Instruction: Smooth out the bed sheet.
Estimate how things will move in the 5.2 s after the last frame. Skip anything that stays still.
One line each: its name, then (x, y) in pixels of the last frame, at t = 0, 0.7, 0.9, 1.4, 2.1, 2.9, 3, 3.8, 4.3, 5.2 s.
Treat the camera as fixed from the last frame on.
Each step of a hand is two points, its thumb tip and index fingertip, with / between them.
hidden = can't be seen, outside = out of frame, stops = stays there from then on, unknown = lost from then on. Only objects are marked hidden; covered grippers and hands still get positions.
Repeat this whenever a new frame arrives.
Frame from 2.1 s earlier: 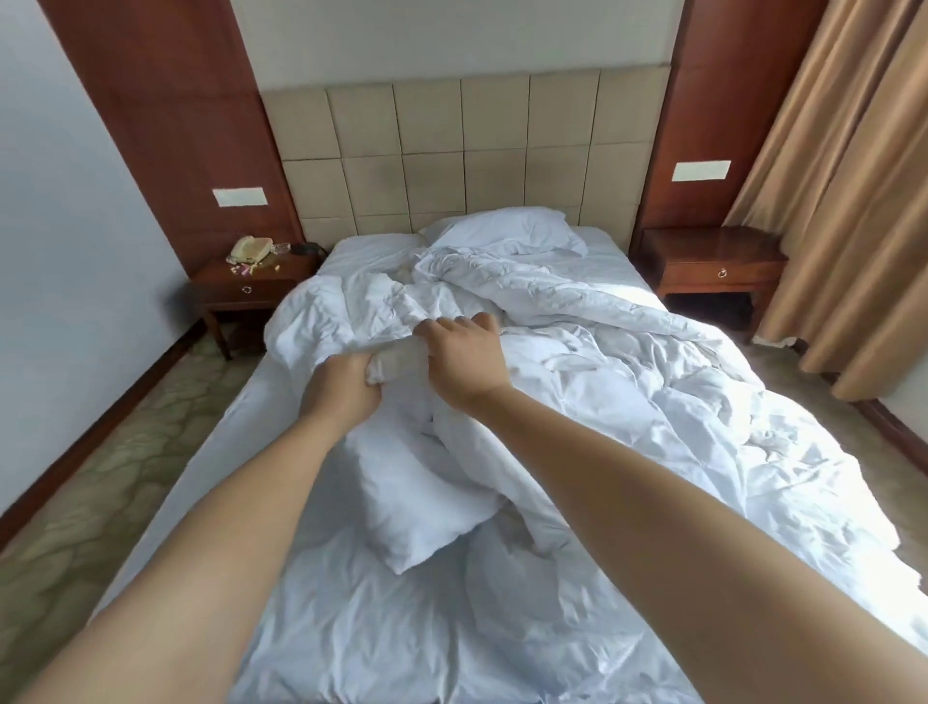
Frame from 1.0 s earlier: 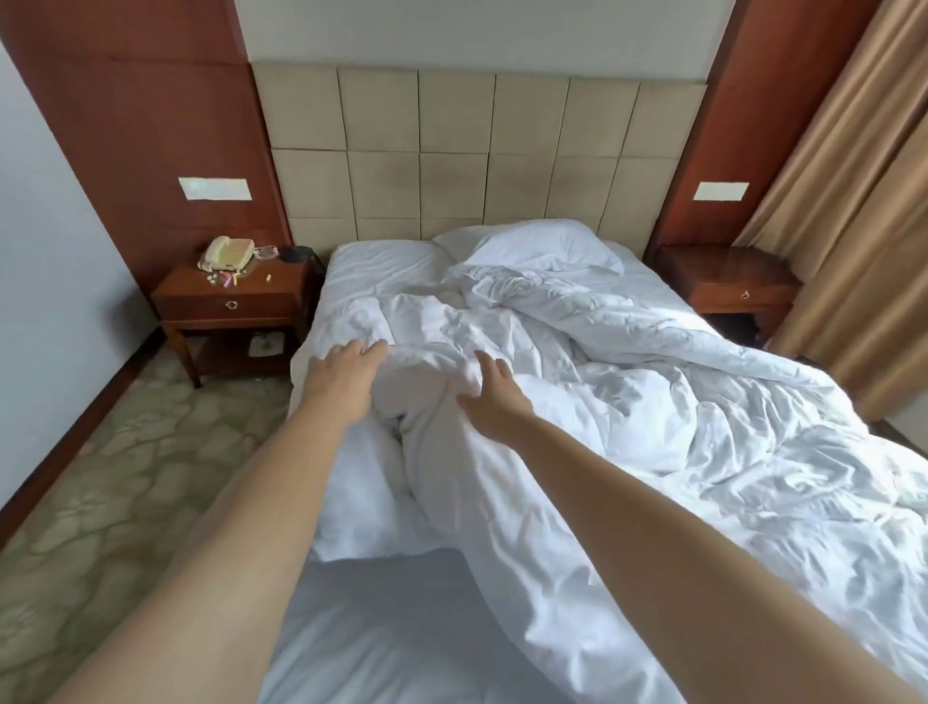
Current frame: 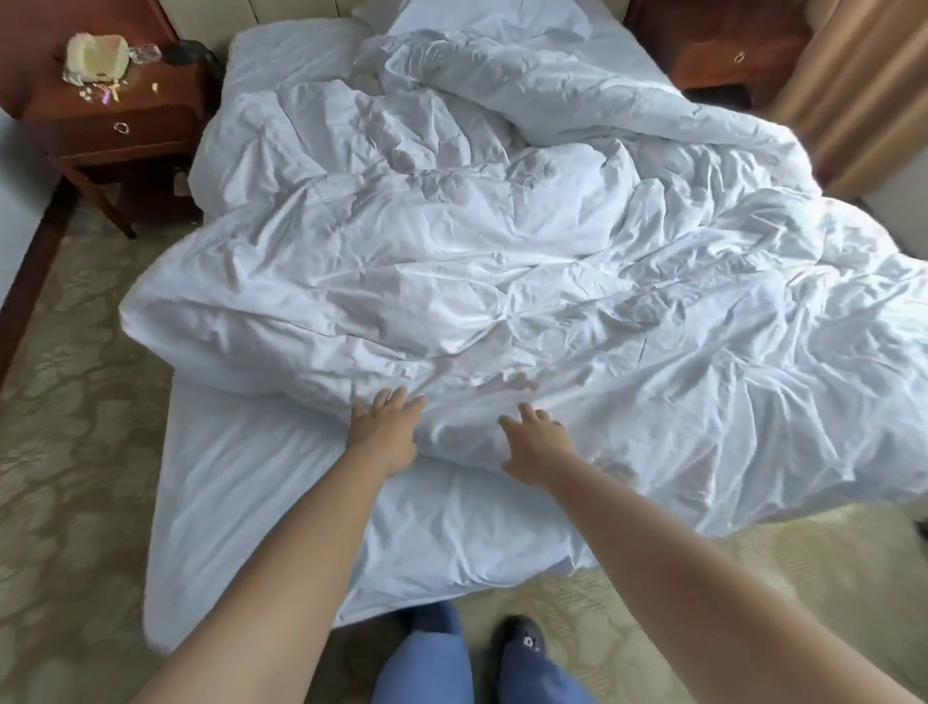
white duvet: (529, 276) (531, 291) (544, 290) (568, 274) (575, 296) (559, 252) (565, 257) (543, 276) (572, 268) (530, 262)
left hand: (408, 438)/(420, 389) (466, 530)/(468, 485) (458, 543)/(464, 493) (481, 351)/(486, 358) (407, 373)/(399, 358) (318, 366)/(337, 363) (291, 360)/(324, 354) (203, 322)/(193, 353) (365, 352)/(332, 327) outside
right hand: (503, 461)/(502, 420) (585, 514)/(577, 494) (537, 456)/(523, 450) (540, 274)/(515, 269) (454, 469)/(459, 353) (380, 294)/(346, 293) (417, 289)/(391, 278) (269, 342)/(269, 303) (367, 266)/(346, 223) (69, 213)/(112, 147)

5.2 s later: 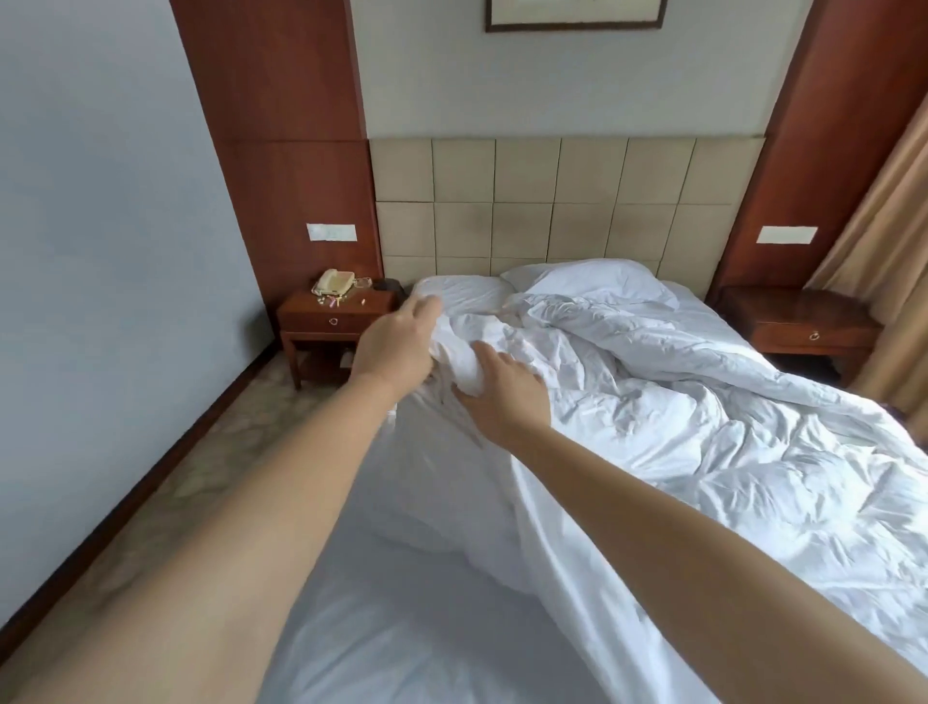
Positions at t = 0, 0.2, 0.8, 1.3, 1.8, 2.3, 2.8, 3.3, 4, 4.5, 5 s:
white duvet: (645, 457) (626, 462) (646, 476) (618, 473) (597, 489) (595, 500) (578, 502) (545, 488) (585, 494) stops
left hand: (405, 340)/(424, 316) (451, 441)/(431, 411) (375, 423)/(382, 420) (368, 402)/(392, 392) (387, 501)/(355, 449) (304, 358)/(325, 365) (391, 519)/(354, 446) (258, 426)/(278, 420) (334, 577)/(349, 558) (489, 553)/(501, 519) (862, 630)/(865, 581)
right hand: (456, 380)/(474, 356) (490, 417)/(491, 418) (548, 444)/(549, 439) (408, 437)/(415, 372) (441, 441)/(428, 428) (432, 430)/(440, 381) (421, 425)/(414, 415) (448, 415)/(456, 390) (461, 643)/(441, 599) (576, 588)/(590, 536) outside

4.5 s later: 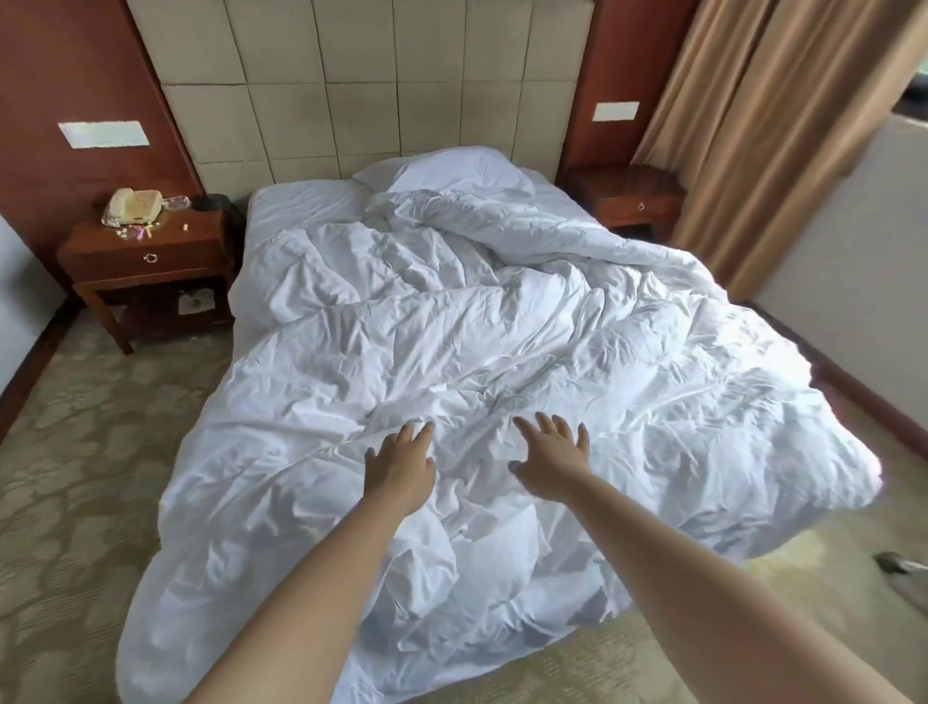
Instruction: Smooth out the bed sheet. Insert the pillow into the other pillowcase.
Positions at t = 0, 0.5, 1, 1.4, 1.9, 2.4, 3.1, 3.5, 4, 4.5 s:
white duvet: (486, 399) (486, 399) (486, 399) (486, 399) (486, 399) (486, 399) (486, 399) (486, 399) (486, 399) (409, 373)
left hand: (425, 453)/(428, 419) (717, 420)/(716, 385) (825, 367)/(815, 343) (843, 319)/(826, 301) (823, 264)/(798, 250) (720, 214)/(699, 204) (633, 174)/(615, 170) (560, 185)/(541, 185) (523, 202)/(502, 198) (513, 207)/(499, 212)
right hand: (512, 458)/(515, 410) (784, 432)/(787, 397) (884, 383)/(881, 360) (890, 331)/(878, 313) (857, 259)/(836, 243) (760, 203)/(741, 192) (654, 161)/(635, 154) (584, 162)/(567, 157) (549, 176)/(531, 174) (548, 181)/(531, 181)

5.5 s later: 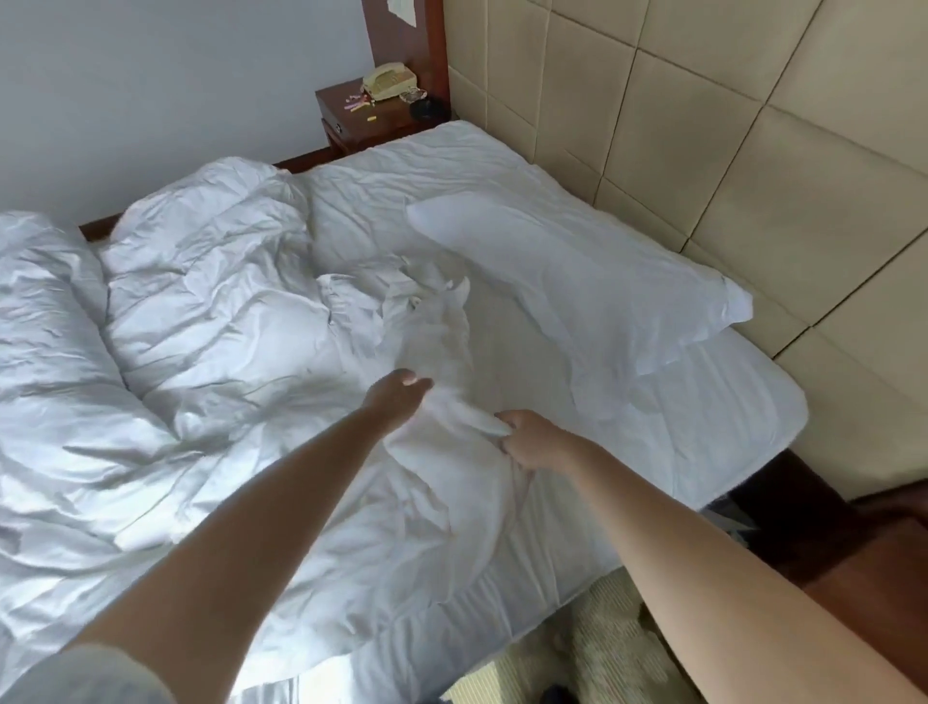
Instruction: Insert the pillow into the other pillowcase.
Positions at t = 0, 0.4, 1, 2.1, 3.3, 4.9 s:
white duvet: (203, 399) (234, 408) (197, 431) (246, 405) (273, 407) (403, 369)
left hand: (431, 382)/(416, 382) (482, 414)/(483, 409) (465, 496)/(504, 452) (495, 353)/(490, 341) (501, 375)/(497, 386) unknown
right hand: (498, 444)/(480, 427) (545, 522)/(525, 500) (460, 309)/(462, 335) (531, 403)/(526, 386) (599, 384)/(571, 366) (789, 402)/(783, 393)

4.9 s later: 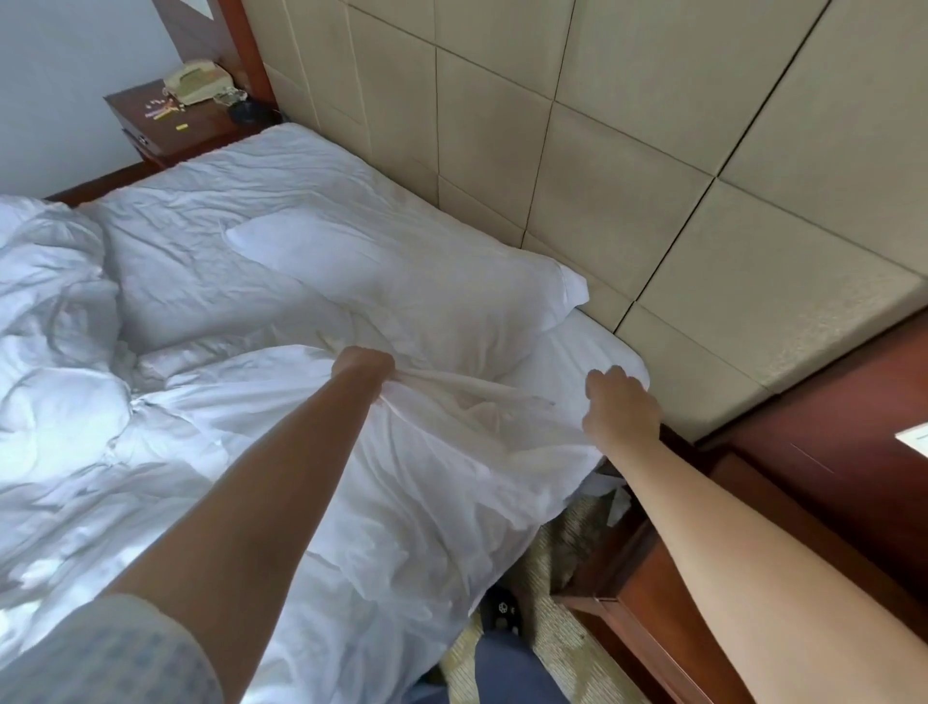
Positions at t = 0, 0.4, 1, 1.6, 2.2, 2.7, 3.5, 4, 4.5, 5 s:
white duvet: (181, 457) (175, 440) (165, 433) (72, 449) (334, 266) (367, 319) (197, 456) stops
right hand: (595, 398)/(590, 390) (467, 466)/(476, 409) (454, 422)/(467, 353) (374, 397)/(372, 386) (587, 255)/(579, 254) (570, 291)/(572, 302) (525, 315)/(548, 281) (410, 376)/(445, 325) (290, 539)/(329, 460) outside

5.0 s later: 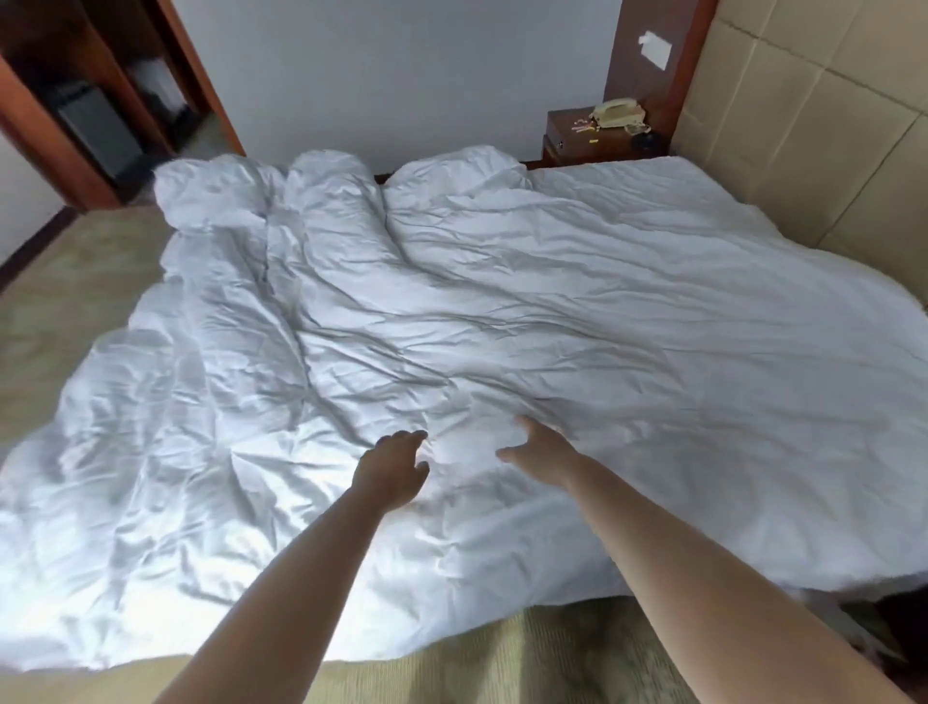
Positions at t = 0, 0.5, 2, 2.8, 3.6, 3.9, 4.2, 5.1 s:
white duvet: (420, 370) (420, 370) (142, 391) (44, 367) (514, 378) stops
left hand: (425, 459)/(423, 426) (154, 510)/(172, 472) outside/(31, 491) outside outside (16, 241)/(48, 230) (82, 183)/(107, 176) (213, 103)/(231, 98)
right hand: (497, 452)/(514, 416) (225, 519)/(269, 469) (21, 533)/(53, 507) outside outside/(7, 329) (20, 263)/(64, 252) (99, 196)/(134, 191) (227, 122)/(250, 123)

